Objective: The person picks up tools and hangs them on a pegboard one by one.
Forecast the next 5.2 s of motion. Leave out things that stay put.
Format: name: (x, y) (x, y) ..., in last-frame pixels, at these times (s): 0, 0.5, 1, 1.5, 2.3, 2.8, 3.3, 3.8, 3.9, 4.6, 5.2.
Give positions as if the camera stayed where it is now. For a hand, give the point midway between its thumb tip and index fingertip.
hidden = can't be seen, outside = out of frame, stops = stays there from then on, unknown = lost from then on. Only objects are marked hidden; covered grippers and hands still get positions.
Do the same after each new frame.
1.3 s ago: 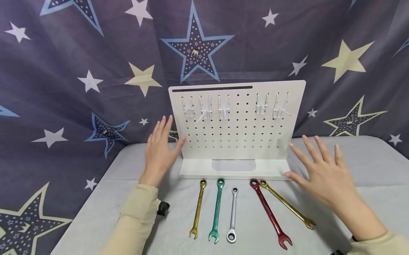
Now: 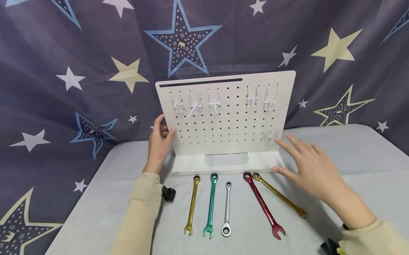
gold combination wrench: (280, 196) (280, 196) (280, 196) (279, 195) (282, 190) (277, 164) (278, 158) (281, 149) (283, 147) (295, 137) (294, 138)
right hand: (269, 154) (267, 168) (264, 186) (268, 192) (273, 191) (271, 167) (271, 158) (273, 152) (276, 150) (288, 141) (286, 141)

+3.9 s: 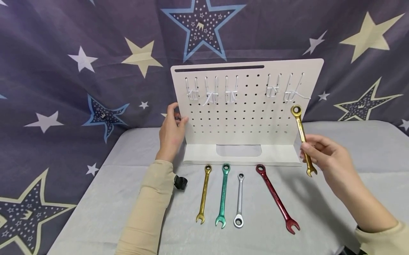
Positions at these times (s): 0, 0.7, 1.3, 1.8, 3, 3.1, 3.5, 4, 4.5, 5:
gold combination wrench: (304, 141) (318, 132) (317, 133) (314, 133) (310, 127) (310, 126) (307, 126) (297, 122) (294, 117) (286, 117)
right hand: (297, 144) (311, 135) (310, 135) (310, 134) (311, 132) (310, 131) (305, 129) (289, 124) (287, 117) (282, 120)

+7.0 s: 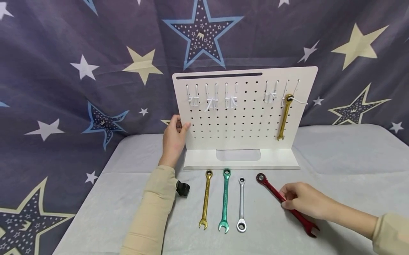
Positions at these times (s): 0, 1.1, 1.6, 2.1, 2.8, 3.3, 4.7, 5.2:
red combination wrench: (285, 203) (281, 160) (284, 139) (288, 129) (283, 128) (280, 124) (271, 119) (267, 117)
right hand: (276, 201) (272, 157) (277, 138) (279, 129) (275, 128) (274, 124) (267, 123) (263, 138)

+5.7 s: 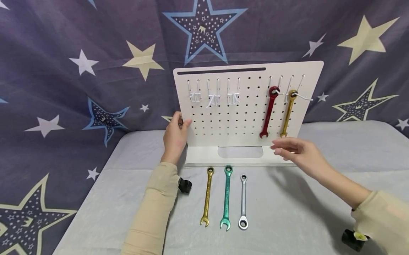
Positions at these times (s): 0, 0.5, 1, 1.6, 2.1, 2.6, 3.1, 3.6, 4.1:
left hand: (185, 118) (185, 119) (185, 119) (185, 119) (185, 119) (184, 119) (197, 135) (238, 168) (237, 190)
right hand: (270, 146) (291, 132) (297, 121) (296, 115) (294, 116) stops

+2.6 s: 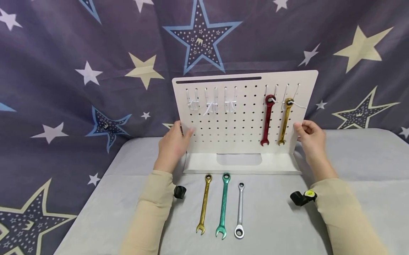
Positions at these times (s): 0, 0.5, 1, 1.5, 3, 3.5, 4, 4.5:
silver double ring wrench: (240, 209) (240, 209) (240, 209) (240, 209) (240, 203) (241, 187) (241, 162) (232, 142)
left hand: (183, 125) (195, 141) (235, 174) (234, 197) (236, 200) (242, 181) (243, 156) (235, 133)

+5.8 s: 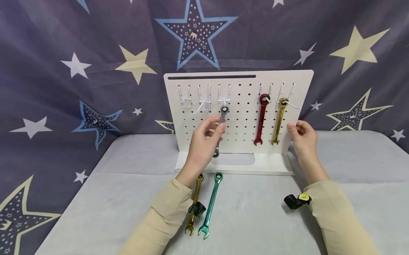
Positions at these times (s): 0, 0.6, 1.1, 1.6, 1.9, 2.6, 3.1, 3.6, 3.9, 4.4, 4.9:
silver double ring wrench: (220, 132) (221, 129) (224, 127) (224, 125) (224, 124) (224, 123) (224, 119) stops
left hand: (220, 122) (220, 121) (223, 120) (222, 117) (222, 116) (222, 116) (216, 123) (205, 137) (199, 143) (198, 160) (197, 179)

